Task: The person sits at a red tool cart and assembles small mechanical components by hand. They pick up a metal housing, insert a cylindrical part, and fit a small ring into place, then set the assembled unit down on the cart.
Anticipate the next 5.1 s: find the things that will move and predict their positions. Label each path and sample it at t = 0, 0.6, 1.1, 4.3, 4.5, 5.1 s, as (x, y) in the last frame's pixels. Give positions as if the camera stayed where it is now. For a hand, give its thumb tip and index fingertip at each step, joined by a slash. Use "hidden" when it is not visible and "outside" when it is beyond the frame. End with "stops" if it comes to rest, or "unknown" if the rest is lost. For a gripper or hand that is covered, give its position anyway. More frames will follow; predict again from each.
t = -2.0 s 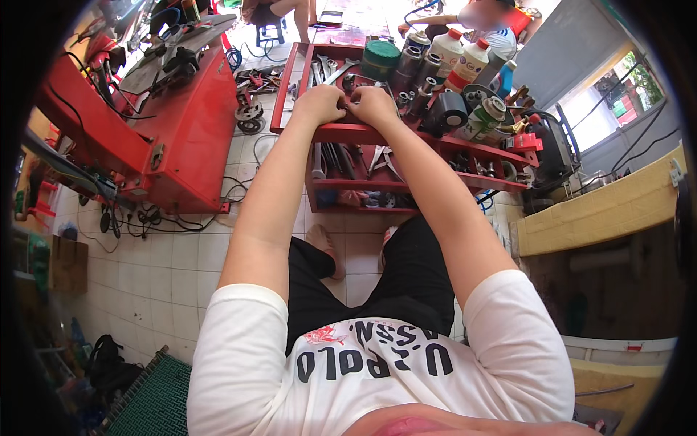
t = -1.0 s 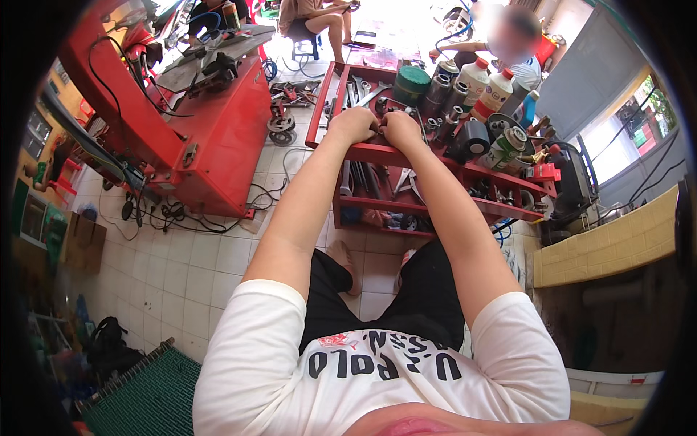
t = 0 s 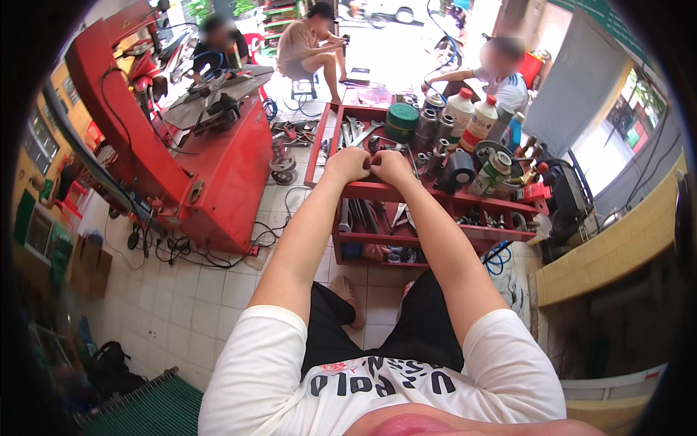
left hand: (366, 171)/(366, 165) (319, 101)/(308, 76) (224, 322)/(224, 321) (361, 171)/(346, 147) (361, 162)/(341, 139) (359, 153)/(343, 132)
right hand: (370, 166)/(373, 161) (373, 158)/(377, 154) (370, 156)/(373, 153) (393, 178)/(405, 163) (395, 166)/(410, 151) (397, 161)/(403, 140)

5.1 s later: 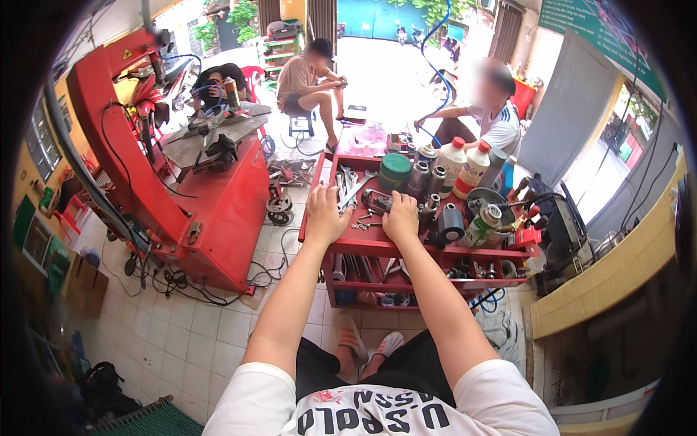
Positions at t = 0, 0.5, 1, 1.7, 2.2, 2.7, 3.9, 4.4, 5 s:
dark metal housing with gear: (378, 202) (378, 202) (378, 202) (378, 202) (377, 201) (375, 198) (377, 183) stops
left hand: (349, 208)/(335, 187) (347, 210)/(339, 191) (346, 212)/(339, 193) (345, 211)/(340, 195) (344, 210)/(339, 196) stops
right hand: (387, 214)/(394, 193) (393, 212)/(394, 193) (394, 212)/(394, 192) (391, 207)/(394, 192) (393, 212)/(397, 194) (387, 207)/(394, 186) (377, 198)/(382, 192) (379, 211)/(389, 206) (378, 222)/(387, 215)

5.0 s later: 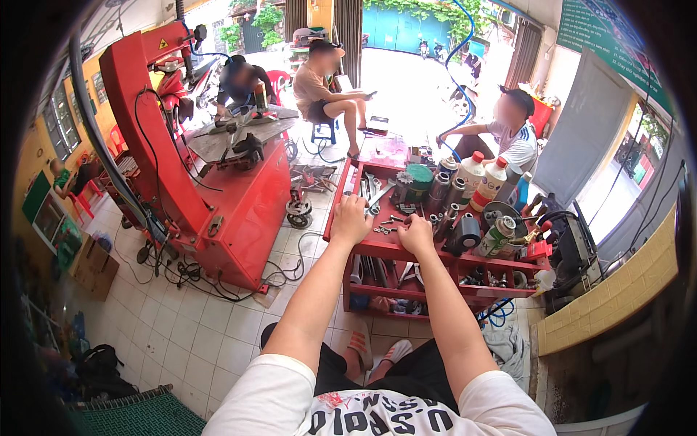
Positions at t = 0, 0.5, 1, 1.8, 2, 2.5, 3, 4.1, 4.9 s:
left hand: (369, 216)/(366, 206) (370, 217)/(367, 207) (370, 216)/(367, 207) (368, 216)/(364, 209) (369, 215)/(365, 210) (369, 216)/(366, 212) (368, 215)/(363, 211) (377, 230)/(377, 225) (375, 232)/(378, 227)
right hand: (399, 229)/(408, 224) (392, 222)/(401, 215) (394, 226)/(400, 222) (386, 226)/(390, 218) (386, 228)/(391, 223) (390, 228)/(392, 223) (385, 230)/(392, 223) (388, 223)/(392, 221) (389, 228)/(397, 221)

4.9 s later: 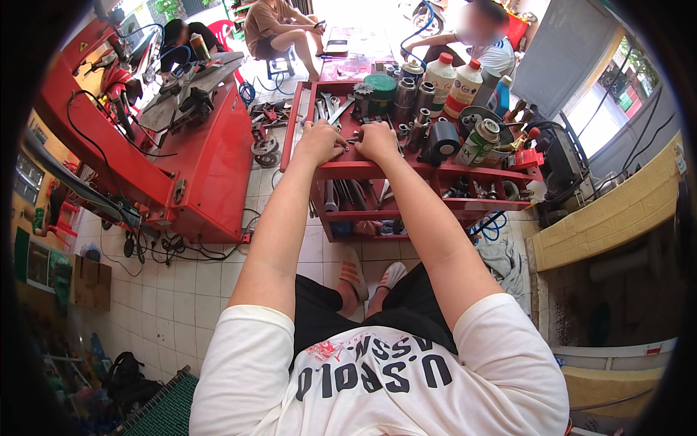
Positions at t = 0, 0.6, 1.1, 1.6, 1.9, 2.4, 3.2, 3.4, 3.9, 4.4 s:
right hand: (357, 145)/(364, 136) (356, 146)/(361, 138) (352, 148)/(352, 142) stops

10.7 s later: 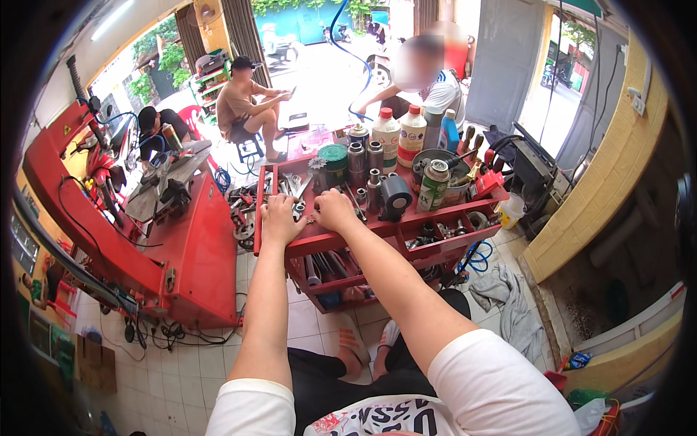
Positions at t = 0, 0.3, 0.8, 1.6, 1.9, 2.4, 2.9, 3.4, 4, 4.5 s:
right hand: (315, 213)/(319, 209) (318, 206)/(323, 203) (321, 206)/(325, 201) (331, 205)/(339, 197) (332, 208)/(341, 200) (330, 207)/(333, 203) (330, 208)/(333, 203) (326, 204)/(328, 197) (319, 211)/(329, 197) (321, 211)/(333, 197)

